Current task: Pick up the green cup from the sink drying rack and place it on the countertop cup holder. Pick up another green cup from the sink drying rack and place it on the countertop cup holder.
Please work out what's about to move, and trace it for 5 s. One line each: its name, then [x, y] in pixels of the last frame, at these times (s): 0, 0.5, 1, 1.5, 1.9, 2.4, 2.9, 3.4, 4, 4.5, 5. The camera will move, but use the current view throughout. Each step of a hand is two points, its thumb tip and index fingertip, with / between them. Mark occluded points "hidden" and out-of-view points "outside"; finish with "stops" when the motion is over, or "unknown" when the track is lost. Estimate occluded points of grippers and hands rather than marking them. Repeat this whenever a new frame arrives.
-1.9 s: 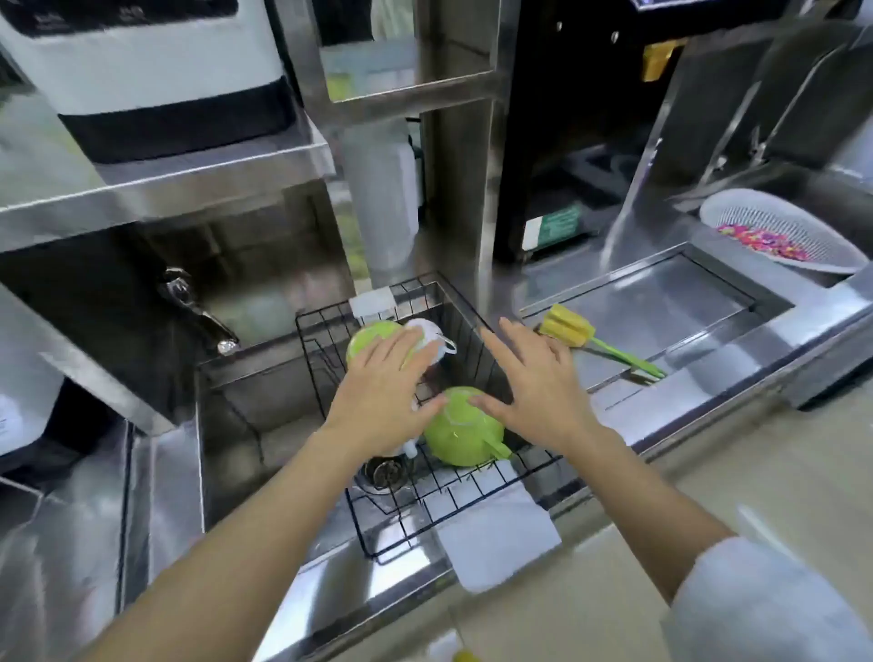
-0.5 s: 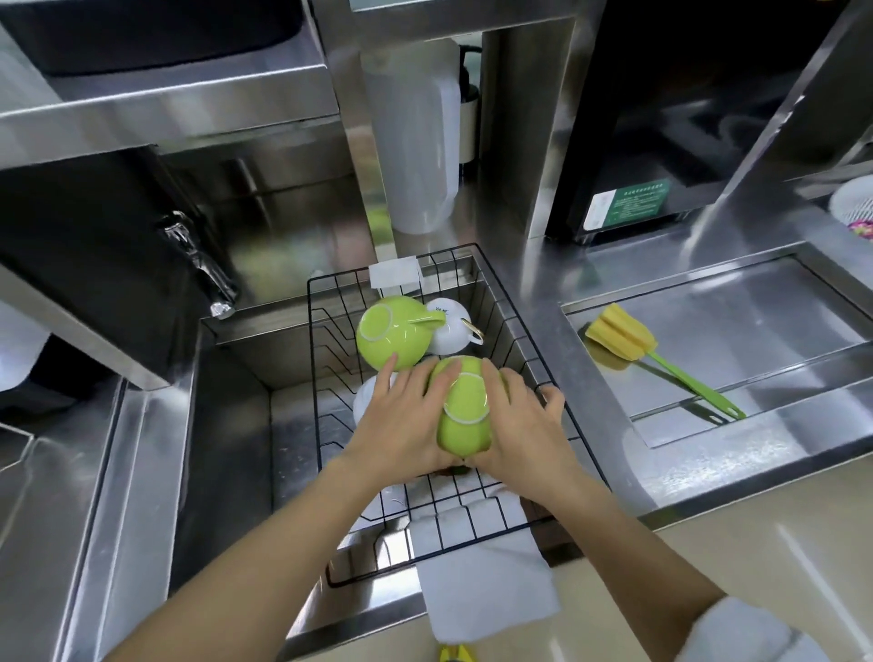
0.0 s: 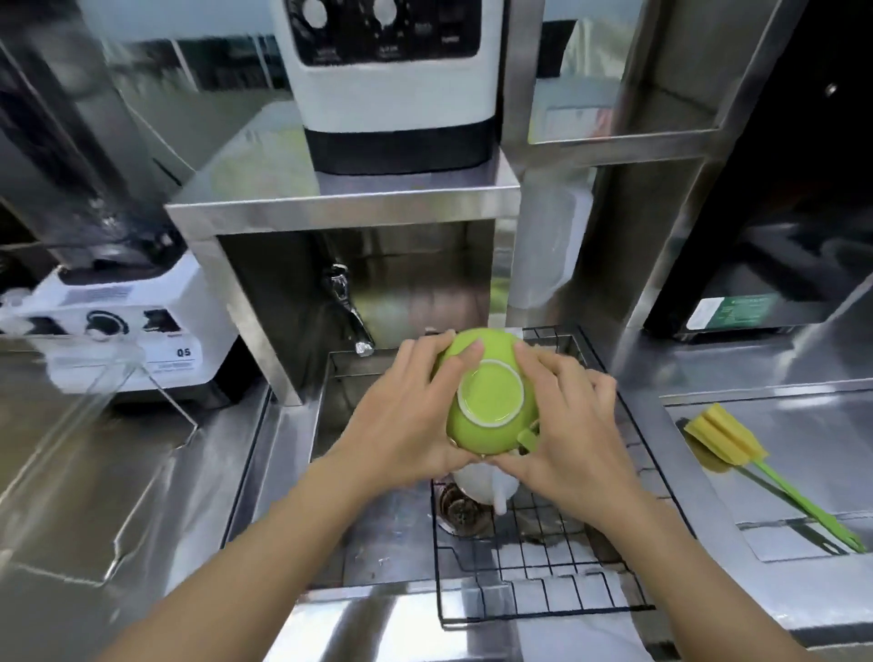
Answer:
green cup: [487, 392] [111, 350] outside outside outside outside stops
green cup: [494, 394] [494, 394] [494, 394] [494, 394] [494, 394] [494, 394] [494, 394] [505, 391] [502, 378] [453, 326] [55, 335]
left hand: [494, 450]/[473, 344] [61, 428]/[8, 295] outside outside outside [48, 339]/[66, 251] [476, 363]/[449, 296] [508, 424]/[474, 365] [517, 415]/[470, 339] [475, 383]/[420, 276] [42, 398]/outside
right hand: [475, 460]/[514, 347] [77, 431]/[80, 293] outside outside outside [114, 361]/[136, 270] [470, 383]/[487, 315] [520, 423]/[514, 352] [520, 414]/[516, 346] [469, 370]/[487, 292] [52, 393]/[99, 275]

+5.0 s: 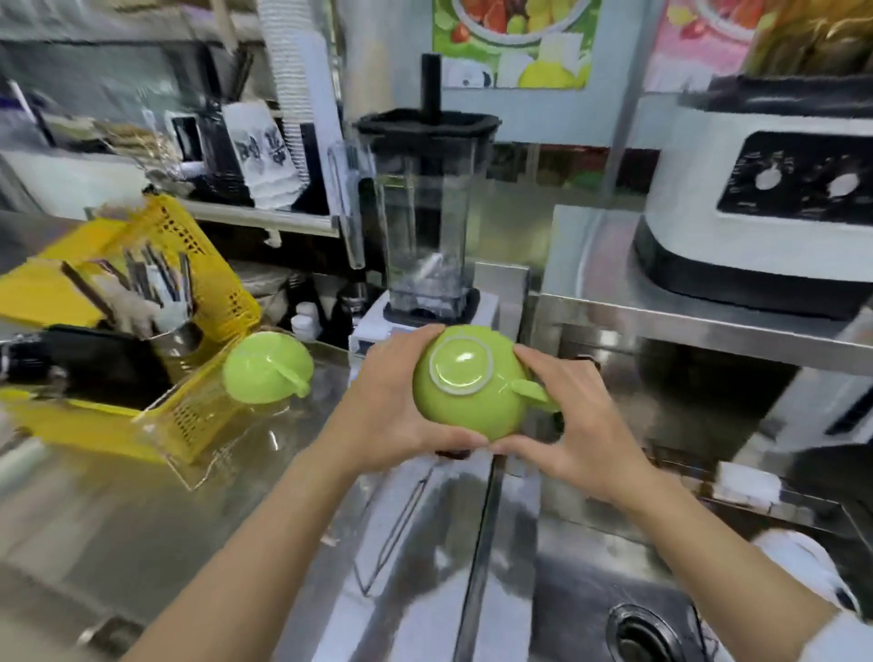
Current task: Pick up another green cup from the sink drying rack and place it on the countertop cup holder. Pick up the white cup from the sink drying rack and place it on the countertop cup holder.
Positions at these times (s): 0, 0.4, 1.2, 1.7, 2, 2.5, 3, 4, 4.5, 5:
green cup: [471, 384] [359, 389] [360, 397] stops
plain white cup: [745, 631] [745, 631] [745, 631] [745, 631] [745, 631] [750, 638] [771, 587] [269, 419] [243, 423] [244, 425]
left hand: [489, 443]/[470, 330] [358, 424]/[350, 341] [369, 387]/[366, 320] [692, 520]/[670, 432] [768, 632]/[736, 517] [725, 627]/[745, 566] [797, 646]/[732, 486] [243, 465]/[244, 382] [211, 460]/[222, 392] [182, 419]/[198, 356]
right hand: [483, 437]/[512, 344] [349, 431]/[381, 350] [399, 399]/[425, 347] [663, 501]/[674, 449] [771, 650]/[795, 547] outside/[738, 592] [795, 645]/[791, 549] [258, 460]/[261, 374] [229, 454]/[236, 390] [270, 414]/[272, 352]

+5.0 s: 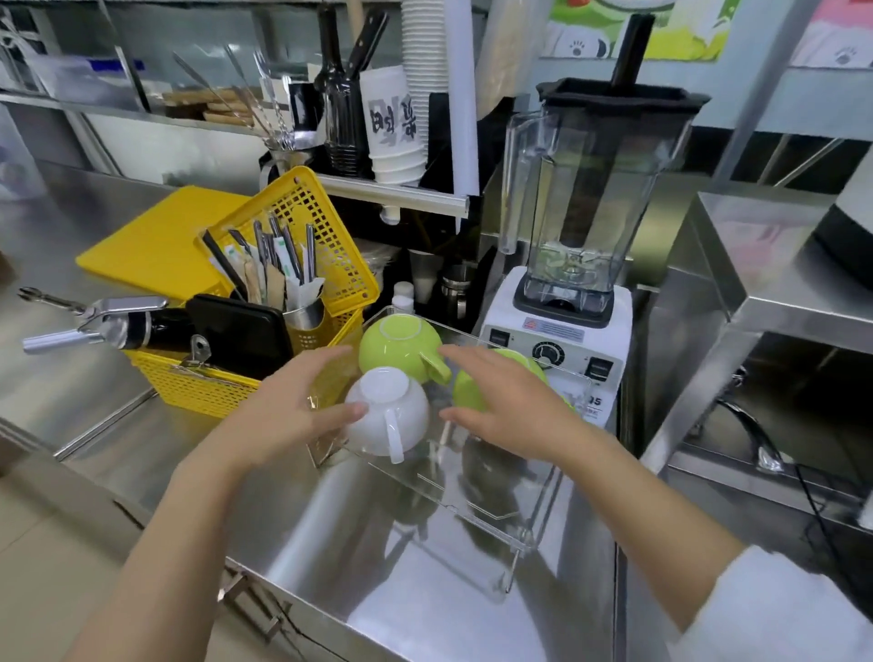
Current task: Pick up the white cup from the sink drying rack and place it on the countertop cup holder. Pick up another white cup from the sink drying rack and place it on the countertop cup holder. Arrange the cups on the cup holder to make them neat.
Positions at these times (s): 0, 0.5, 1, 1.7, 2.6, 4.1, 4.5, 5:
white cup with gold handle and logo: outside outside outside outside [852, 502] [489, 458] [483, 465] [483, 465]
left hand: [373, 407]/[362, 338] [712, 466]/[663, 405] outside outside outside [492, 498]/[473, 421] [497, 439]/[481, 372] [505, 367]/[513, 341]
right hand: [439, 405]/[436, 339] [730, 471]/[736, 400] outside outside outside [466, 495]/[481, 415] [535, 435]/[539, 404] [568, 394]/[567, 384]

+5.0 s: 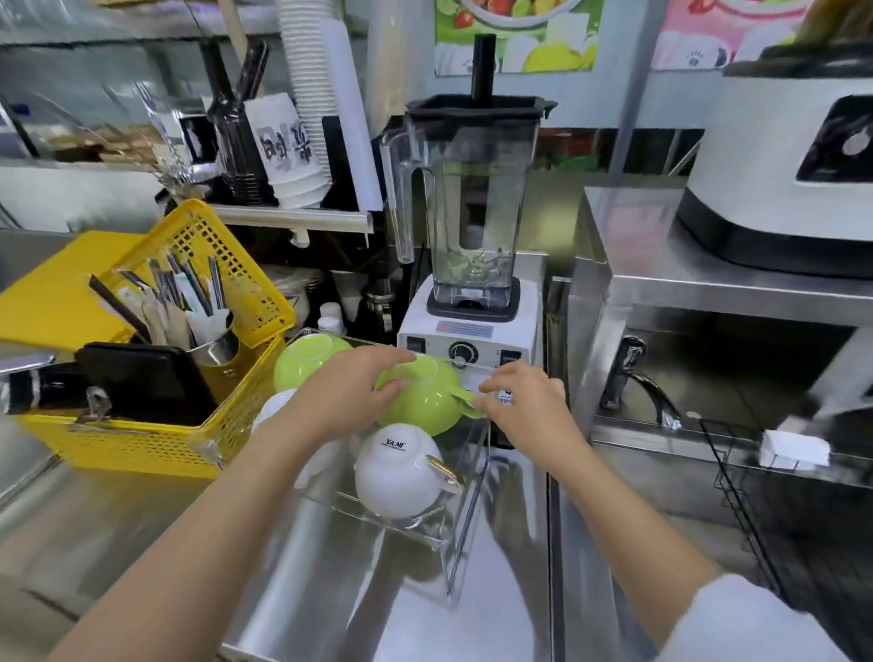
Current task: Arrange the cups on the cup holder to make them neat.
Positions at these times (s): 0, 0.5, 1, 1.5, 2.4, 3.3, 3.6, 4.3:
plain white cup: [284, 423] [284, 423] [284, 423] [284, 423] [299, 436] stops
white cup with gold handle and logo: [400, 471] [400, 471] [400, 471] [388, 470] [325, 460] stops
left hand: [409, 371]/[417, 345] [407, 389]/[421, 363] [401, 402]/[422, 361] [398, 448]/[418, 426] [294, 406]/[321, 395] [243, 398]/[277, 368] [278, 356]/[302, 330] [292, 369]/[310, 344]
right hand: [475, 388]/[476, 379] [471, 403]/[478, 392] [471, 396]/[485, 384] [436, 476]/[440, 472] [251, 451]/[310, 428] [311, 399]/[330, 400] [351, 375]/[364, 377] [363, 361]/[375, 363]

